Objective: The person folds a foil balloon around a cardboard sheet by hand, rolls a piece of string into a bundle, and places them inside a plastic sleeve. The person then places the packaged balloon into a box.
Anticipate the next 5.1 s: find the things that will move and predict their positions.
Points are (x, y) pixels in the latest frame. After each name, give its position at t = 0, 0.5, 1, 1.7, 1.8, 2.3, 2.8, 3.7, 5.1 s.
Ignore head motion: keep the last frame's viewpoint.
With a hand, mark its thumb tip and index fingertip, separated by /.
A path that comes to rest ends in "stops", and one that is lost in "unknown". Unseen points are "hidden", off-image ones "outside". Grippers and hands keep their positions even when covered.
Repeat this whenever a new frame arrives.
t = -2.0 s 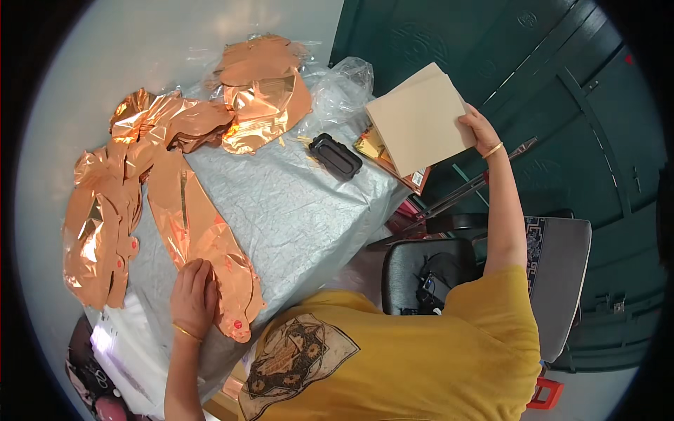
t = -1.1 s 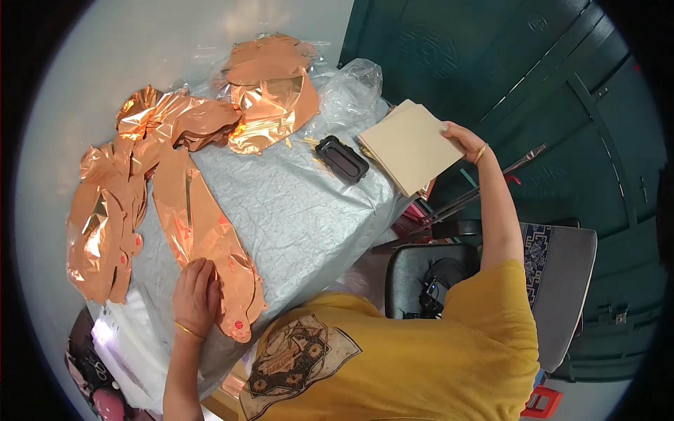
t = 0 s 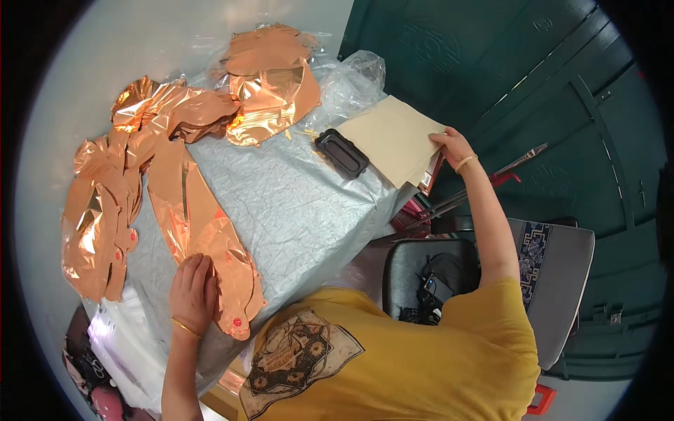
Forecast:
beige cardboard sheet with hang slot: (392, 140) (384, 140) (394, 139) (395, 145) (396, 145) (396, 141) (419, 144) (375, 189) (216, 235)
left hand: (210, 280)/(206, 258) (210, 279)/(207, 257) (210, 281)/(206, 258) (210, 282)/(207, 259) (211, 282)/(207, 258) (210, 281)/(206, 259) (215, 277)/(208, 256) (214, 279)/(207, 257) (231, 286)/(217, 267)
right hand: (431, 133)/(431, 129) (403, 148)/(426, 125) (420, 140)/(430, 120) (381, 117)/(377, 108) (382, 117)/(379, 109) (386, 106)/(380, 104) (415, 104)/(410, 102) (361, 147)/(355, 144) (192, 211)/(191, 205)

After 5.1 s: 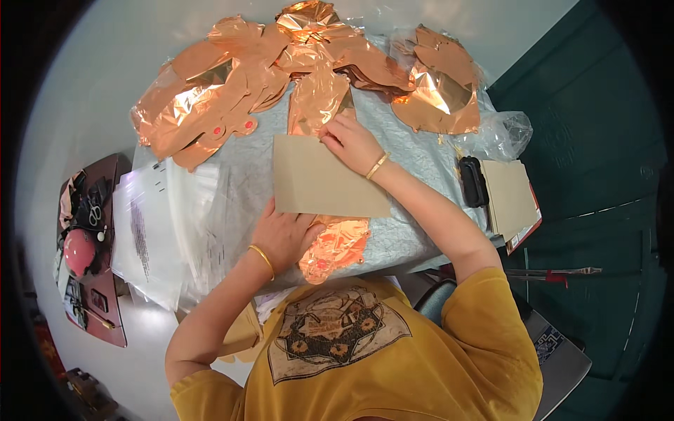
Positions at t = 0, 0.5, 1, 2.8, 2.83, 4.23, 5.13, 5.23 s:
beige cardboard sheet with hang slot: (330, 177) (329, 178) (329, 179) (326, 166) (326, 165) (325, 156) stops
rose-gold foil balloon: (332, 223) (332, 223) (334, 228) (329, 213) (329, 213) (334, 203) stops
left hand: (321, 228)/(317, 204) (316, 238)/(314, 211) (319, 262)/(317, 226) (302, 268)/(319, 240) (302, 266)/(318, 238) (300, 218)/(314, 197) (306, 210)/(311, 191) (300, 225)/(316, 205)
right hand: (323, 142)/(324, 137) (319, 172)/(320, 147) (318, 173)/(320, 149) (316, 156)/(316, 133) (316, 156)/(316, 133) (314, 151)/(316, 128) stops

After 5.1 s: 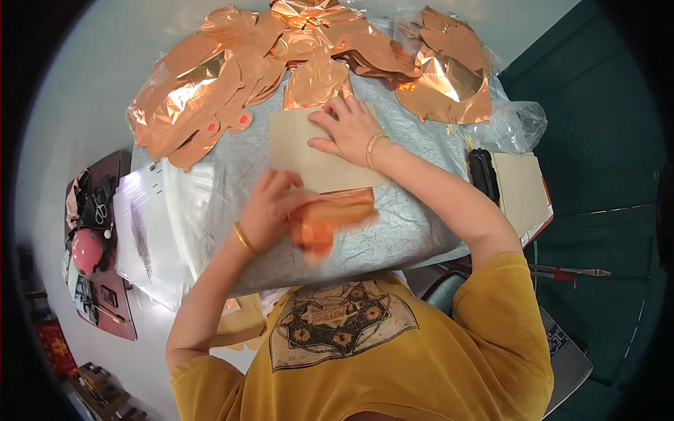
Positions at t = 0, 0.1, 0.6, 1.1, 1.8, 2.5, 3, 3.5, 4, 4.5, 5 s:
beige cardboard sheet with hang slot: (326, 149) (327, 150) (325, 145) (325, 144) (324, 144) (325, 143) (326, 144) (325, 138) stops
rose-gold foil balloon: (334, 200) (335, 199) (334, 195) (334, 194) (324, 136) (324, 137) (336, 192) (335, 185) (323, 131) stops
left hand: (305, 207)/(310, 188) (300, 223)/(316, 203) (299, 222)/(314, 196) (293, 203)/(302, 187) (297, 169)/(285, 173) (302, 196)/(284, 159) (300, 214)/(314, 196) (300, 213)/(313, 197) (300, 166)/(284, 159) (303, 160)/(281, 131) (304, 160)/(279, 129)
right hand: (316, 141)/(315, 118) (315, 143)/(316, 118) (313, 138)/(314, 113) (313, 138)/(315, 113) (328, 124)/(324, 108) (338, 127)/(318, 111) (314, 136)/(315, 111) (312, 132)/(313, 108) (336, 112)/(322, 101) (346, 91)/(343, 82) (367, 150)/(372, 138)

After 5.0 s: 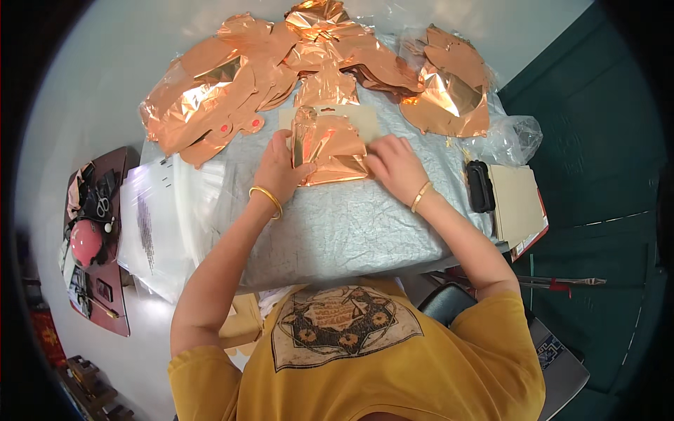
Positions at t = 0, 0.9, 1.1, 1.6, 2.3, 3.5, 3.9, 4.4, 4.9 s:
beige cardboard sheet with hang slot: (330, 143) (330, 143) (330, 143) (330, 143) (330, 143) (330, 143) (330, 143) (335, 139) (438, 105)
rose-gold foil balloon: (329, 134) (328, 134) (329, 134) (329, 133) (330, 131) (328, 133) (329, 132) (331, 131) (332, 118)
left hand: (310, 165)/(288, 135) (306, 161)/(290, 145) (304, 160)/(289, 145) (304, 160)/(290, 145) (306, 158)/(292, 129) (316, 199)/(319, 164) stops
right hand: (370, 159)/(375, 148) (375, 164)/(368, 150) (373, 164)/(367, 149) (372, 163)/(367, 148) (374, 165)/(368, 150) (358, 209)/(352, 174) (381, 175)/(384, 143) (378, 130)/(382, 133) (465, 133)/(460, 132)

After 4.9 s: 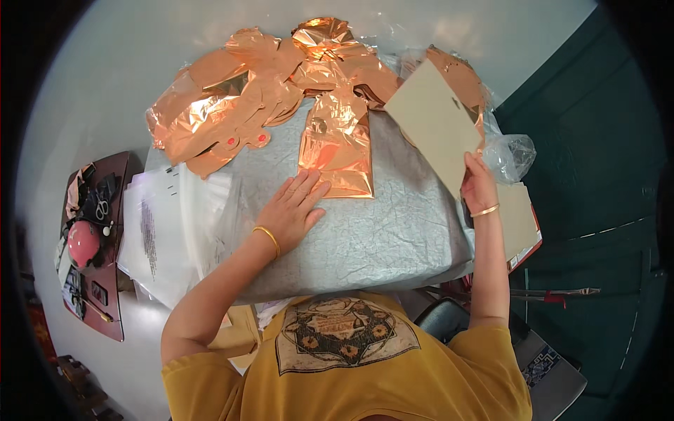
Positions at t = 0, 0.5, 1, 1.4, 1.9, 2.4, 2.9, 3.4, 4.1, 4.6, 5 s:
beige cardboard sheet with hang slot: (437, 126) (337, 179) stops
rose-gold foil balloon: (336, 136) (338, 123) (339, 122) (339, 122) (339, 122) (339, 120) (337, 121) (339, 116) (337, 159) stops
right hand: (462, 152)/(457, 151) (348, 171)/(352, 152) (335, 174)/(332, 157) (335, 175)/(331, 156) (339, 174)/(332, 156) (336, 175)/(330, 155) (334, 176)/(329, 155) (335, 176)/(329, 155) (338, 178)/(338, 165) (348, 190)/(352, 186) (350, 189)/(350, 171)

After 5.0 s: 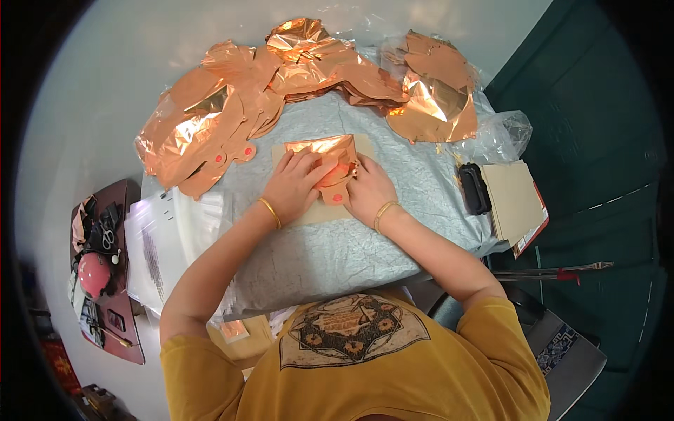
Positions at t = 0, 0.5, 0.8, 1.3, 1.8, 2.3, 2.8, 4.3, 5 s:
beige cardboard sheet with hang slot: (324, 180) (324, 180) (324, 180) (324, 180) (324, 180) (324, 180) (327, 182) (392, 226) (423, 200)
left hand: (315, 191)/(334, 162) (328, 199)/(337, 171) (333, 205)/(338, 176) (318, 170)/(312, 146) (311, 172)/(303, 149) unknown
right hand: (343, 190)/(341, 171) (355, 180)/(355, 164) (357, 164)/(355, 147) (347, 180)/(347, 160) (344, 171)/(343, 149) (348, 164)/(347, 142) (353, 218)/(345, 202) (446, 226)/(440, 211) (358, 198)/(346, 176)

